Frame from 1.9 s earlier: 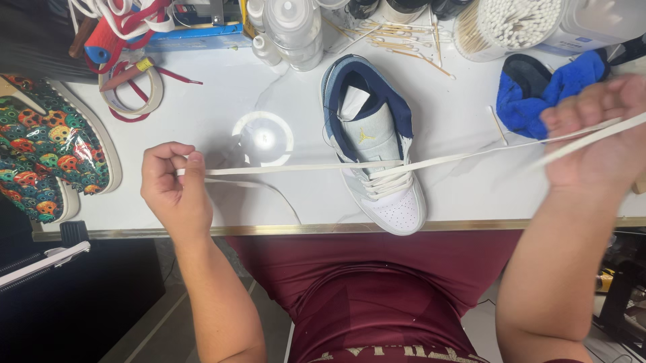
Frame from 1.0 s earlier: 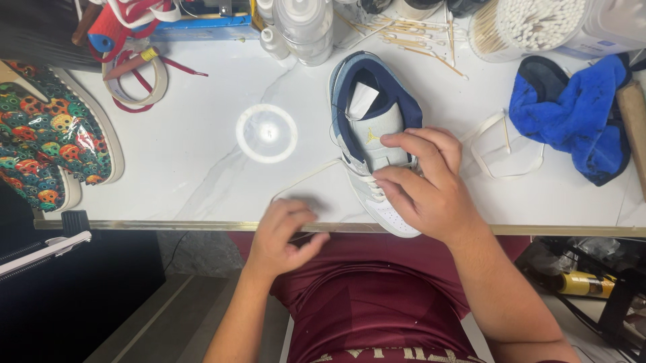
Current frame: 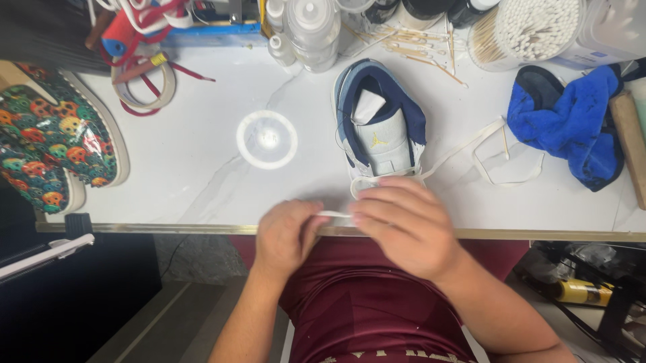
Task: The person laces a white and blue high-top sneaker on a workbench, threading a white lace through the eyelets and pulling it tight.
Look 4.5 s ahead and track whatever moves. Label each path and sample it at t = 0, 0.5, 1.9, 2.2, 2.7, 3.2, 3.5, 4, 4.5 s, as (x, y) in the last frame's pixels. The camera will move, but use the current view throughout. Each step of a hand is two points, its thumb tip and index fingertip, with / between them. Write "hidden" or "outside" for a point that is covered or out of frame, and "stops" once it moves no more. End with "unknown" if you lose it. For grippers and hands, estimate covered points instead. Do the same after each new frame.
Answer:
white and blue sneaker: (381, 144) (381, 144) (385, 149) (384, 149) (383, 148) (383, 150) (387, 150) (390, 152) (392, 153)
white shoelace: (373, 185) (399, 193) (376, 185) (374, 185) (374, 186) (377, 190) (382, 187) (404, 184) (403, 182)
left hand: (325, 214)/(315, 205) (259, 166)/(265, 166) (368, 179)/(351, 167) (362, 184)/(344, 177) (366, 184)/(350, 192) (375, 187)/(372, 160) (360, 197)/(374, 166) (377, 192)/(380, 161) (382, 195)/(387, 162)
right hand: (359, 220)/(363, 215) (488, 222)/(507, 218) (382, 182)/(379, 173) (382, 184)/(379, 175) (382, 184)/(378, 174) (378, 179)/(381, 174) (390, 170)/(392, 166) (467, 137)/(463, 136) (530, 140)/(527, 139)

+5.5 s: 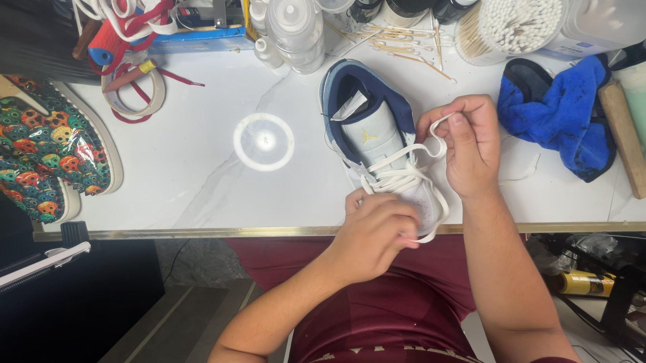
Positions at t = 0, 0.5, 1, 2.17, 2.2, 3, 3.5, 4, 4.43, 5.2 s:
white shoelace: (397, 175) (400, 176) (391, 183) (387, 186) (387, 185) (387, 184) (387, 183) (391, 182) (394, 184) (404, 181)
left hand: (413, 240)/(408, 232) (381, 169)/(388, 156) (364, 177)/(373, 168) (355, 196)/(354, 188) (356, 195)/(351, 189) (362, 186)/(349, 182) (363, 183)/(353, 181) (358, 180)/(352, 176) (374, 192)/(372, 181) (399, 197)/(395, 190)
right hand: (457, 113)/(453, 111) (579, 99)/(565, 99) unknown

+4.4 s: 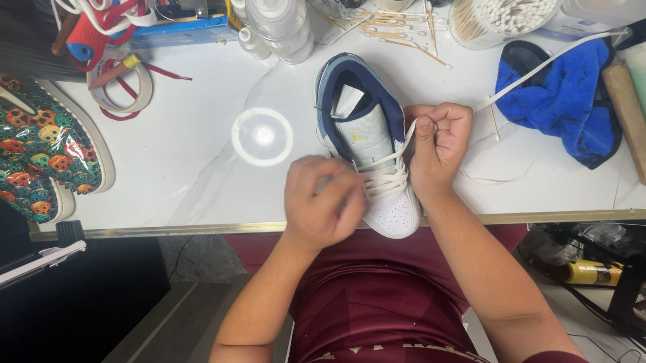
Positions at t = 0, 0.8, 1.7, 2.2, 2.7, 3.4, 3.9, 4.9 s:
white shoelace: (385, 176) (393, 173) (367, 187) (370, 187) (389, 183) (389, 182) (386, 183) (367, 186)
left hand: (361, 185)/(358, 173) (386, 190)/(382, 182) (193, 149)/(189, 141) (279, 168)/(268, 151) (380, 176)/(385, 159) (383, 175)/(386, 160) (373, 169)/(376, 162) (266, 167)/(272, 156)
right hand: (424, 117)/(435, 116) (421, 128)/(434, 126) (485, 199)/(499, 176) (503, 184)/(506, 176) (410, 172)/(415, 163) (401, 173)/(409, 167) (395, 158)/(387, 151) (397, 171)/(390, 160)

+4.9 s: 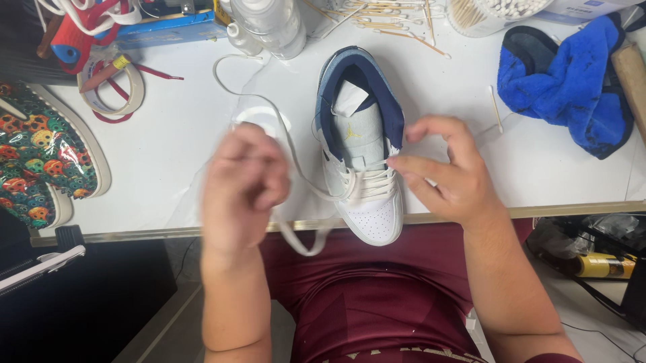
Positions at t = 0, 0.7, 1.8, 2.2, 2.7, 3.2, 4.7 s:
white shoelace: (365, 185) (384, 180) (363, 187) (362, 188) (363, 187) (382, 182) (369, 187)
left hand: (259, 166)/(265, 154) (372, 154)/(359, 151) (348, 115)/(343, 113) (362, 149)/(365, 118) (364, 152)/(366, 129) (376, 195)/(372, 182) (368, 161)/(359, 152)
right hand: (399, 167)/(391, 156) (403, 171)/(411, 177) (390, 175)/(393, 172) (391, 184)/(378, 177) (392, 184)/(388, 180) (391, 174)/(394, 176) (389, 174)/(389, 170)

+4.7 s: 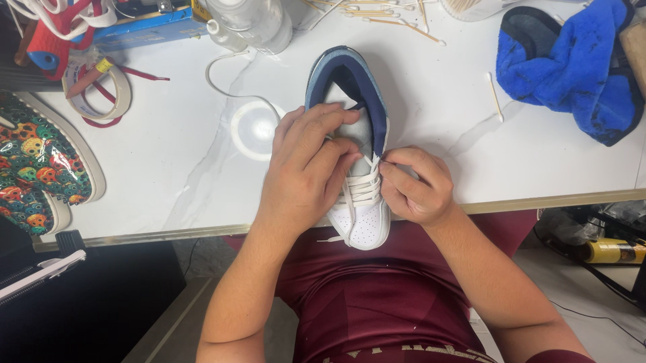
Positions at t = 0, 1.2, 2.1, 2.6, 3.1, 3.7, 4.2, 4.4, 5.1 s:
white shoelace: (361, 185) (343, 184) (335, 186) (331, 186) (331, 185) (350, 184) (373, 181) (376, 180) (370, 183)
left hand: (358, 158)/(348, 149) (314, 189)/(319, 182) (326, 196)/(323, 187) (325, 195)/(320, 186) (327, 195)/(320, 185) (319, 192)/(312, 185) (365, 193)/(367, 172) (371, 192)/(369, 175) (369, 192)/(367, 188)
right hand: (384, 169)/(382, 166) (364, 181)/(363, 173) (342, 185)/(349, 183) (335, 185)/(348, 189) (339, 184)/(348, 186) (387, 177)/(380, 164) (386, 170)/(386, 162) (387, 174)/(385, 165) (376, 184)/(379, 173)

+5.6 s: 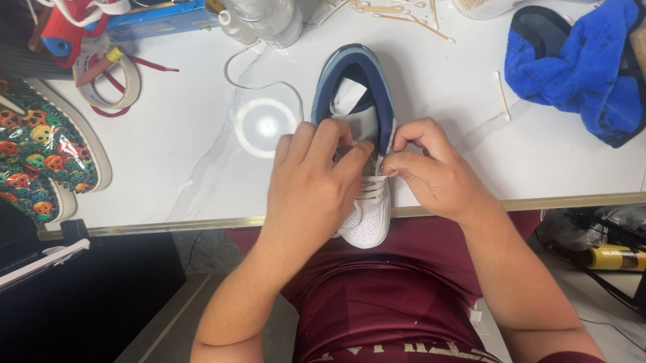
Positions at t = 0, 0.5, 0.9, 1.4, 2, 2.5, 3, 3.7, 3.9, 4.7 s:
white and blue sneaker: (354, 146) (354, 144) (351, 145) (357, 140) (362, 141) (362, 141) (357, 143) (363, 137) (367, 138) (372, 132)
white shoelace: (371, 185) (364, 182) (360, 184) (369, 176) (371, 175) (376, 176) (376, 166) stops
left hand: (357, 171)/(366, 150) (357, 146)/(355, 141) (351, 141)/(350, 139) (355, 171)/(354, 163) (355, 190)/(336, 176) (320, 216)/(317, 207) (344, 140)/(335, 109) (369, 120)/(353, 87) (376, 110)/(355, 86) (385, 99)/(367, 95)
right hand: (390, 168)/(386, 166) (382, 171)/(385, 162) (381, 170)/(384, 156) (368, 197)/(378, 187) (551, 186)/(537, 174) (591, 122)/(609, 105) (503, 124)/(506, 118) (472, 155)/(482, 149) (401, 216)/(425, 190) (491, 172)/(508, 173)

